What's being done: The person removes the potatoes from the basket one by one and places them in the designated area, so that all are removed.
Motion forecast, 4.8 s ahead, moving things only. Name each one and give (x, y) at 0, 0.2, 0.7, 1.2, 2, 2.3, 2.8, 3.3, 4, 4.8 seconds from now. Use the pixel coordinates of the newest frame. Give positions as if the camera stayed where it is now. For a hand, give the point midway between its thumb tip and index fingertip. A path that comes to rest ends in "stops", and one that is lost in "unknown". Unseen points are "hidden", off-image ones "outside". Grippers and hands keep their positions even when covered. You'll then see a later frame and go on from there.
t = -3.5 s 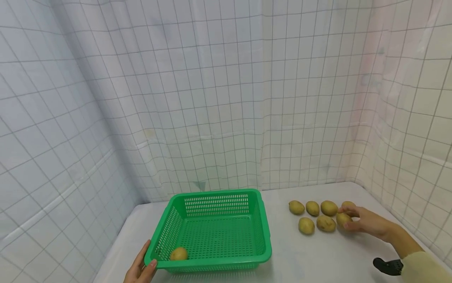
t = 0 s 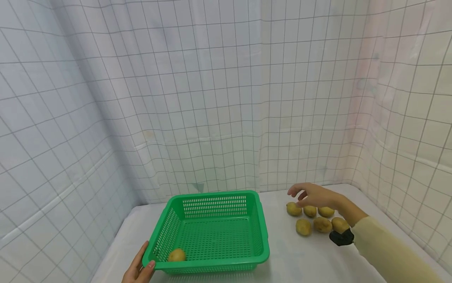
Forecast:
light yellow potato: (177, 256) (177, 256) (177, 256) (177, 256) (177, 256) (177, 256) (177, 256) (177, 256) (185, 256) (192, 248)
right hand: (284, 200) (278, 200) (266, 199) (255, 201) (223, 210) (204, 218) (187, 230) (177, 244) (176, 260) (182, 252)

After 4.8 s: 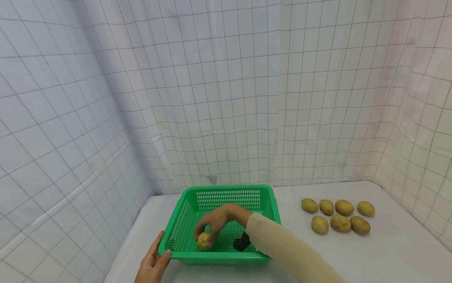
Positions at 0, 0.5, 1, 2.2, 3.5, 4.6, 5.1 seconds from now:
light yellow potato: (205, 241) (209, 235) (219, 228) (237, 219) (258, 211) (274, 204) (285, 205)
right hand: (196, 244) (200, 237) (209, 229) (227, 222) (248, 214) (264, 206) (274, 206)

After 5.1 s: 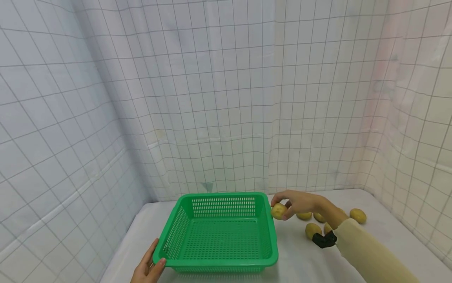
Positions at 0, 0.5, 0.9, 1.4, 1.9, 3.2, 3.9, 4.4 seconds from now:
light yellow potato: (279, 211) (290, 209) (296, 213) (305, 216) (316, 219) (352, 217) (370, 231) (374, 231)
right hand: (269, 212) (279, 211) (285, 213) (293, 216) (305, 218) (341, 216) (358, 227) (361, 228)

